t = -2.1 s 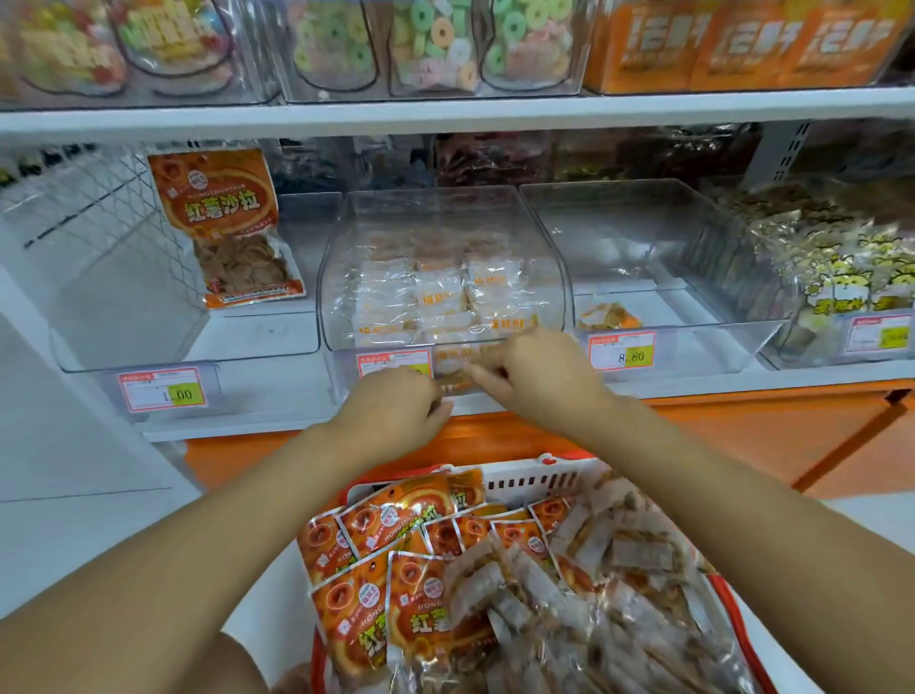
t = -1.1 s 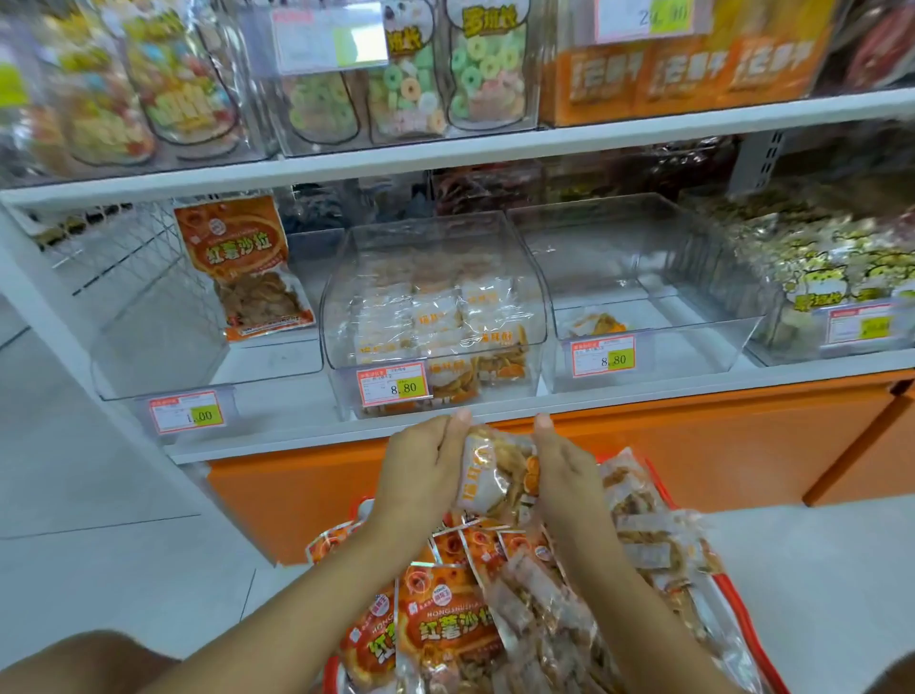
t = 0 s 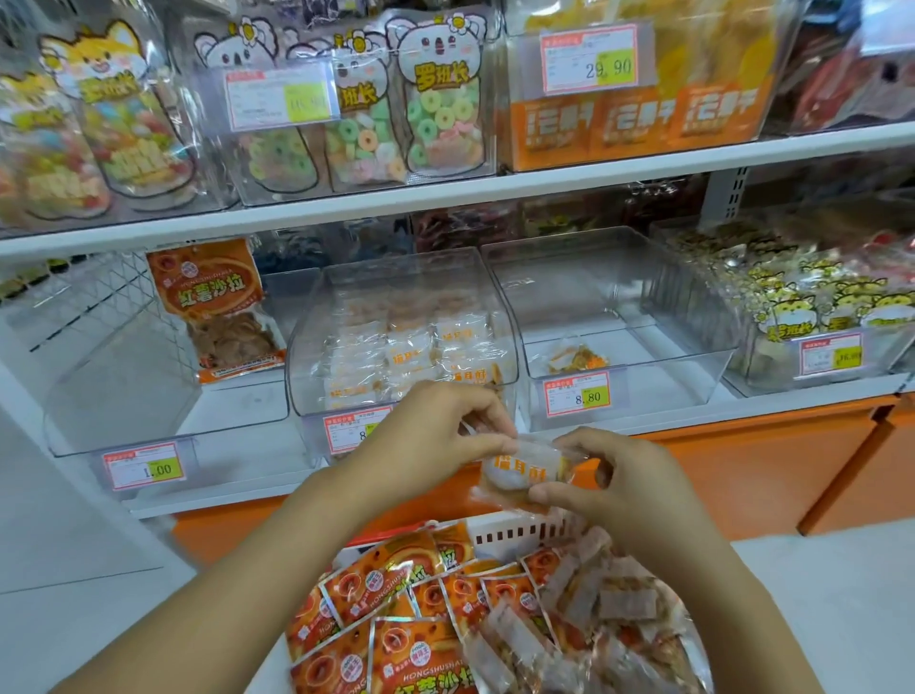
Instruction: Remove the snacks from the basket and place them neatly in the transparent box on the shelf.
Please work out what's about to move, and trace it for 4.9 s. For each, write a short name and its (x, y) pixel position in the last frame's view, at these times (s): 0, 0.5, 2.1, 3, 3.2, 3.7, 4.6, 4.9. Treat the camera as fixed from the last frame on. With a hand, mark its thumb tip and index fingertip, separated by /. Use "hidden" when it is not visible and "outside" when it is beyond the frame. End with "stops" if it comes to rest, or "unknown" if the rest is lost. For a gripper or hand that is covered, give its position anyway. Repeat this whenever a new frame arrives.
clear snack packet with orange lettering: (523, 464) (472, 364) (440, 347) hidden hidden hidden hidden hidden
clear snack packet with orange lettering: (515, 495) (561, 410) (468, 393) (473, 406) (473, 406) (473, 406) hidden hidden
clear snack packet with orange lettering: hidden hidden hidden (606, 545) (617, 552) (621, 452) (593, 257) (530, 287)
left hand: (518, 444)/(516, 439) (459, 378)/(456, 343) (433, 372)/(430, 351) (460, 476)/(467, 454) (516, 492)/(518, 483) (528, 409)/(569, 479) (517, 284)/(498, 296) (504, 286)/(514, 304)
right hand: (526, 491)/(545, 473) (554, 433)/(565, 401) (480, 380)/(485, 365) (637, 616)/(604, 584) (636, 546)/(650, 556) (594, 380)/(620, 427) (571, 279)/(583, 289) (513, 295)/(532, 297)

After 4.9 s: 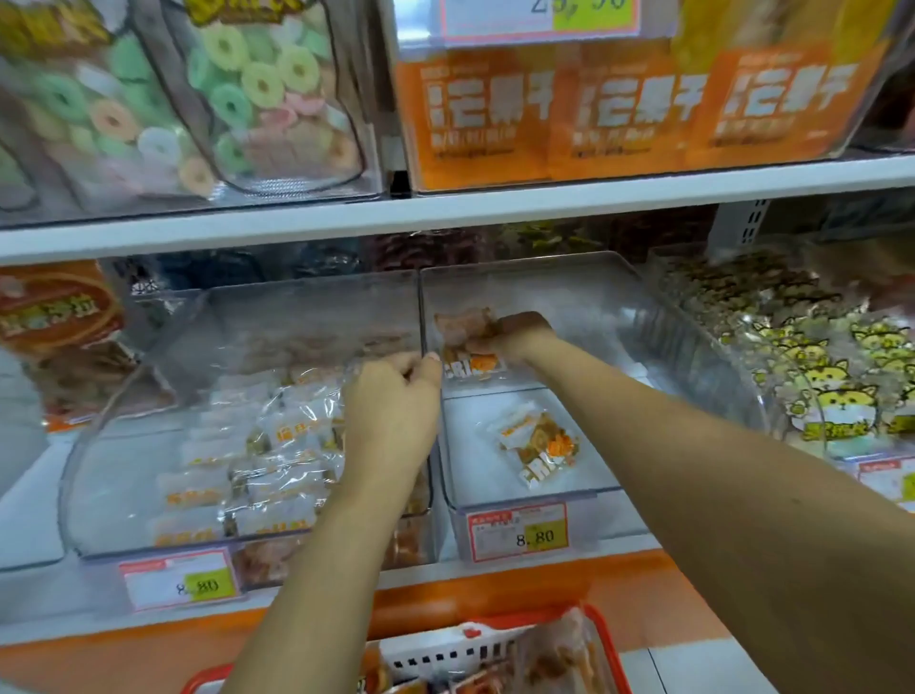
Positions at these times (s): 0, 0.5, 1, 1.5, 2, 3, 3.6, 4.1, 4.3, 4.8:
clear snack packet with orange lettering: (536, 445) (536, 445) (536, 445) (539, 458) (489, 470) (463, 352) stops
clear snack packet with orange lettering: hidden hidden hidden hidden hidden hidden hidden (567, 678) (565, 675) outside
left hand: (429, 345)/(443, 372) (425, 350)/(408, 400) (425, 351)/(415, 403) (426, 349)/(418, 401) (426, 349)/(424, 402) (422, 353)/(419, 402) (426, 536)/(432, 596) outside/(554, 636) (540, 686)/(542, 622) outside
right hand: (460, 336)/(489, 335) (465, 331)/(488, 349) (467, 357)/(497, 355) (530, 457)/(572, 456) (512, 463)/(525, 464) (463, 341)/(479, 342) (548, 504)/(645, 557) (623, 691)/outside outside (625, 680)/outside

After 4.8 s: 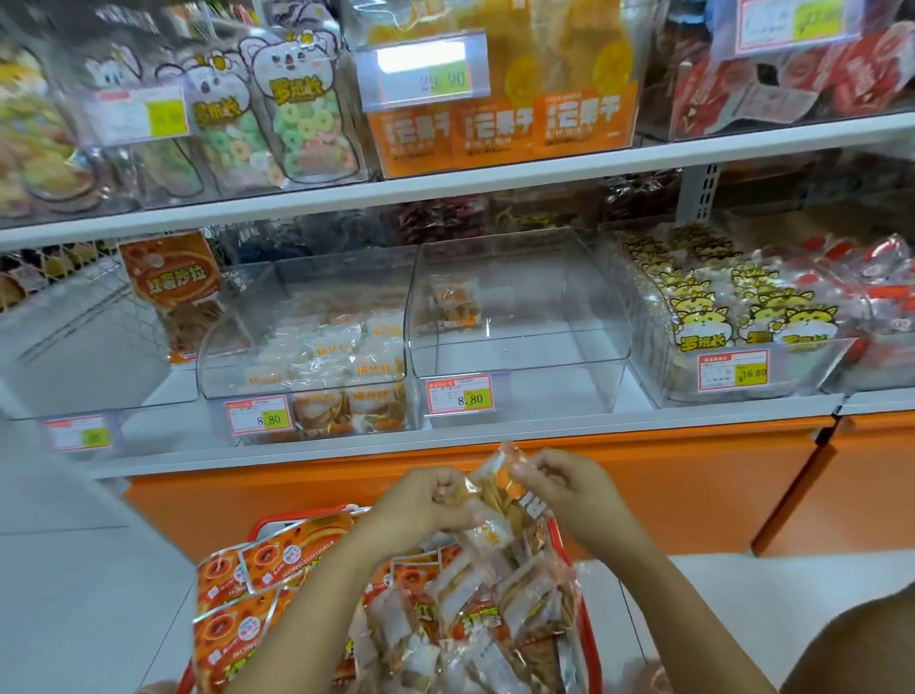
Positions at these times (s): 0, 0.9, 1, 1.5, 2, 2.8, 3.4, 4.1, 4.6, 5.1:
clear snack packet with orange lettering: (503, 494) (495, 325) (497, 282) (468, 311) (457, 308) (453, 307) (453, 307) (453, 307) (453, 307) hidden
clear snack packet with orange lettering: hidden hidden hidden hidden hidden (476, 557) (457, 537) (477, 481) (503, 321) (460, 309)
left hand: (483, 523)/(470, 514) (405, 290)/(411, 299) (408, 307)/(396, 308) (416, 323)/(417, 314) (415, 321)/(417, 320) (470, 546)/(461, 545) (462, 528)/(459, 544) (443, 415)/(444, 468) (407, 307)/(395, 307) (413, 331)/(419, 323)
right hand: (510, 465)/(510, 483) (493, 316)/(524, 329) (501, 286)/(517, 294) (468, 317)/(485, 316) (445, 297)/(488, 296) (546, 521)/(556, 538) (515, 488)/(519, 472) (506, 450)/(518, 473) (510, 316)/(522, 331) (476, 313)/(481, 305)

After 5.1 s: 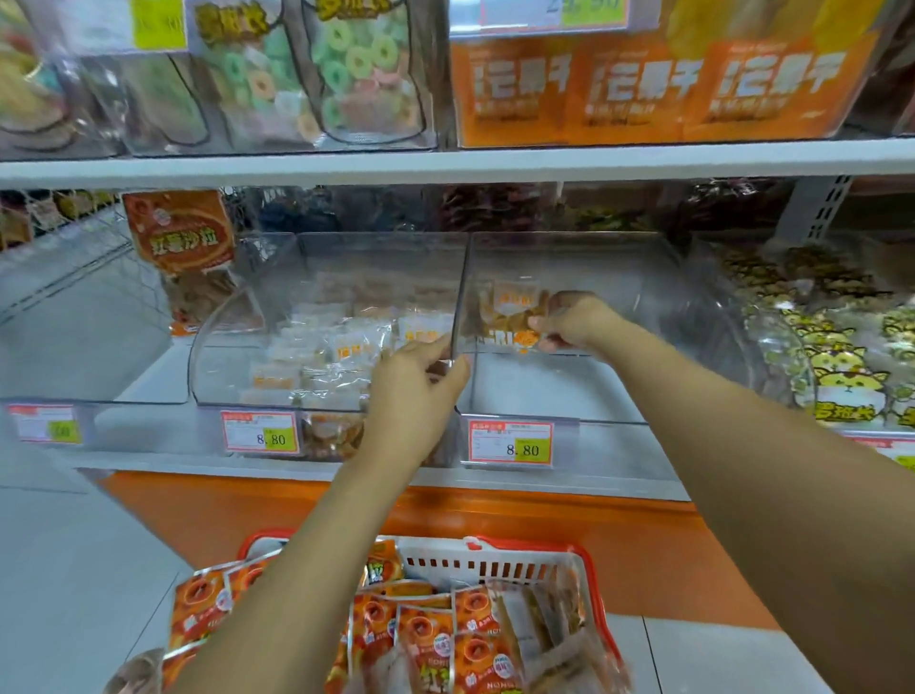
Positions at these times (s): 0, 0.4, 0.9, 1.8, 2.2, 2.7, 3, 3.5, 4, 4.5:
clear snack packet with orange lettering: hidden hidden hidden (569, 619) (544, 601) (570, 620) (612, 603) (642, 375) (526, 333) (502, 340)
left hand: (461, 351)/(469, 339) (461, 351)/(469, 341) (463, 349)/(455, 326) (583, 583)/(560, 606) (507, 583)/(516, 619) (505, 549)/(498, 632) (535, 539)/(535, 621) (489, 354)/(518, 377) (451, 359)/(445, 341) (450, 361)/(450, 344)
right hand: (531, 328)/(537, 317) (513, 333)/(512, 335) (538, 306)/(539, 318) (584, 637)/(596, 660) (599, 629)/(613, 653) (598, 532)/(596, 570) (655, 501)/(652, 549) (633, 380)/(617, 390) (524, 348)/(541, 342) (500, 342)/(519, 347)

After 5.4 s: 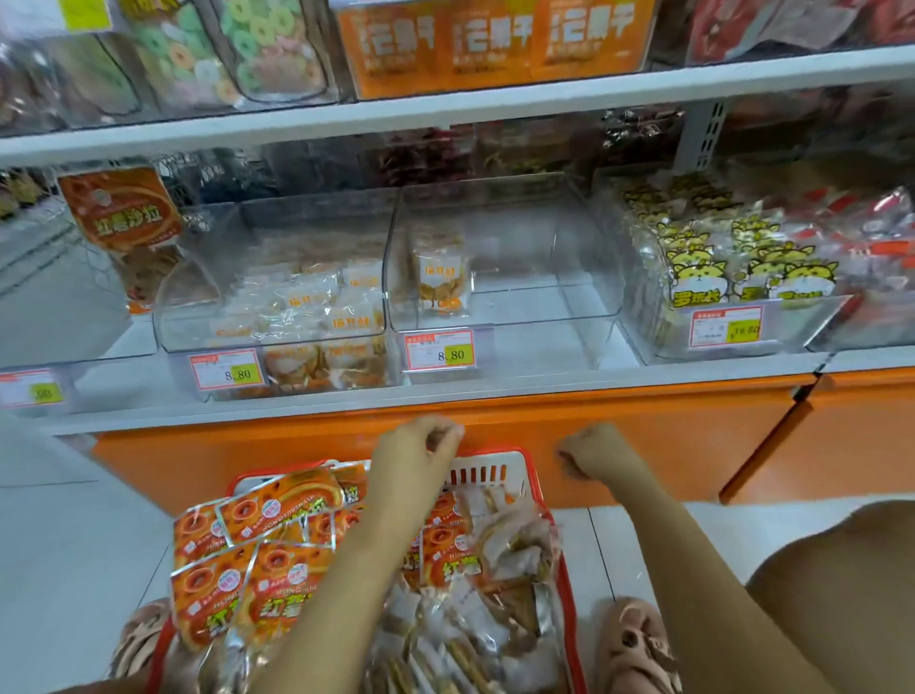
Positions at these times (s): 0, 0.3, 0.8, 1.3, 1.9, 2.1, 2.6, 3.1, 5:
clear snack packet with orange lettering: hidden (510, 529) (481, 502) (471, 450) (492, 370) (509, 254) (464, 289) (455, 293) (450, 293)
left hand: (459, 429)/(461, 432) (524, 558)/(499, 502) (467, 499)/(469, 516) (417, 409)/(420, 472) (396, 258)/(402, 311) (396, 272)/(395, 274) (396, 294)/(397, 311) (397, 294)/(393, 303) (402, 315)/(392, 295)
right hand: (557, 443)/(566, 452) (545, 487)/(548, 504) (490, 454)/(486, 466) (516, 392)/(516, 434) (485, 344)/(500, 355) (515, 249)/(527, 267) (467, 294)/(473, 292) (443, 287)/(461, 288) (463, 251)/(478, 247)

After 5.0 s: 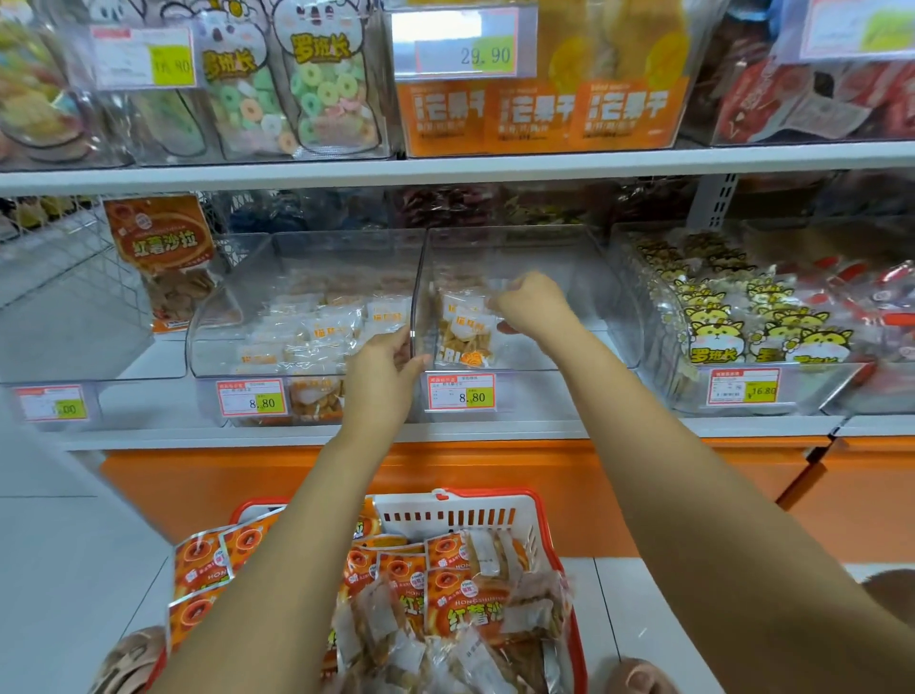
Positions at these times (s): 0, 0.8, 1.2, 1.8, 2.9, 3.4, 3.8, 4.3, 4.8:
clear snack packet with orange lettering: hidden (502, 559) (484, 556) (489, 478) (507, 282) (477, 341) (466, 345) (453, 350) (458, 346)
left hand: (426, 353)/(417, 333) (484, 578)/(502, 544) (459, 557)/(470, 553) (448, 476)/(469, 476) (435, 289)/(410, 291) (422, 295)/(422, 306) (423, 298)/(426, 315) (421, 299)/(426, 315) (418, 297)/(419, 306)
right hand: (489, 296)/(502, 292) (538, 517)/(549, 534) (531, 525)/(538, 538) (504, 432)/(498, 468) (499, 296)/(512, 301) (476, 362)/(495, 358) unknown

